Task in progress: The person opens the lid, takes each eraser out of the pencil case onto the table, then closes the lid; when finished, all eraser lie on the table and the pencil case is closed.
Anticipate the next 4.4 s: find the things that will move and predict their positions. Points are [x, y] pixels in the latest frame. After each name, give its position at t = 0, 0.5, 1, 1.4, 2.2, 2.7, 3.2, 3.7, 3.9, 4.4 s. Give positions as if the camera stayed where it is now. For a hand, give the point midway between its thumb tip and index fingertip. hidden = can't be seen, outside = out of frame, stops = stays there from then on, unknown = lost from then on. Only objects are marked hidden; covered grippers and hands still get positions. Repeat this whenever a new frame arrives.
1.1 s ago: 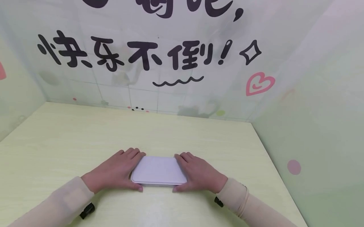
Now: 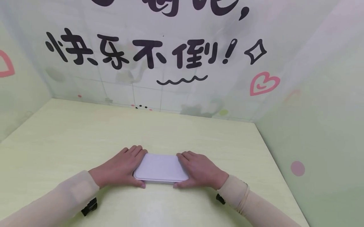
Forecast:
lavender pencil case: [160, 168] [161, 168] [161, 167] [162, 167] [168, 162] stops
left hand: [147, 171] [147, 171] [148, 170] [146, 169] [143, 168] [143, 168] [143, 168] [142, 166] [145, 166] [147, 167]
right hand: [177, 171] [177, 170] [177, 170] [178, 167] [188, 148] [189, 134] [191, 142] stops

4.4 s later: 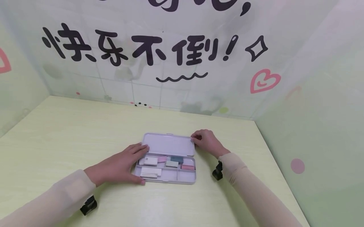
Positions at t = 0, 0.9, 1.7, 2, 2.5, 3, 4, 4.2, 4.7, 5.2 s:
small pale gray eraser: [172, 164] [172, 164] [170, 162] [172, 159] [192, 139] [206, 136] stops
right hand: [192, 140] [171, 165] [170, 163] [172, 159] [192, 142] [207, 137] [210, 135] [208, 133] [187, 162] [186, 170]

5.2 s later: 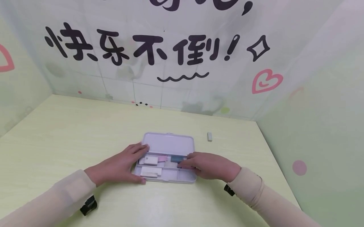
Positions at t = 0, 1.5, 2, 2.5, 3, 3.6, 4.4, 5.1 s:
right hand: [186, 170] [225, 137] [228, 138] [228, 139] [229, 139] [220, 133] [178, 161] [177, 164]

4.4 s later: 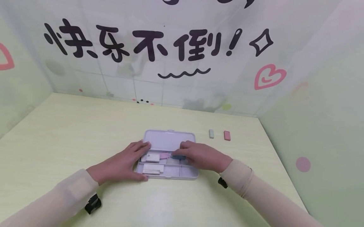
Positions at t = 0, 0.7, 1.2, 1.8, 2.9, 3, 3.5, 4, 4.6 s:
dark blue eraser: [178, 156] [179, 159] [177, 159] [176, 161] [188, 148] [195, 144] [227, 134] [240, 136] [242, 138]
right hand: [180, 158] [179, 161] [179, 161] [178, 164] [189, 151] [197, 147] [228, 137] [242, 138] [244, 140]

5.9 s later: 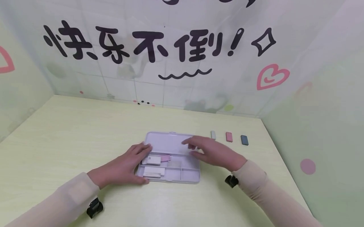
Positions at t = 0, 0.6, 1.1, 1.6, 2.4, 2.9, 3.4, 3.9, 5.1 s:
white rectangular eraser: [152, 175] [152, 175] [151, 175] [151, 173] [197, 144] [230, 138] [255, 137] [258, 141] [258, 143]
right hand: [188, 151] [152, 174] [149, 176] [151, 172] [198, 146] [232, 139] [256, 139] [260, 143] [261, 145]

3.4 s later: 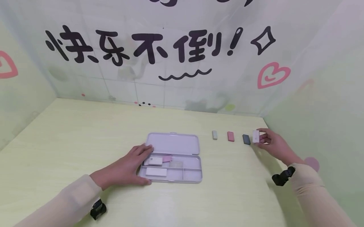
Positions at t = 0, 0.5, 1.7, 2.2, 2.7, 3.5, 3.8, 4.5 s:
right hand: [257, 138] [262, 142] [263, 144] [263, 142] [228, 132] [175, 164] stops

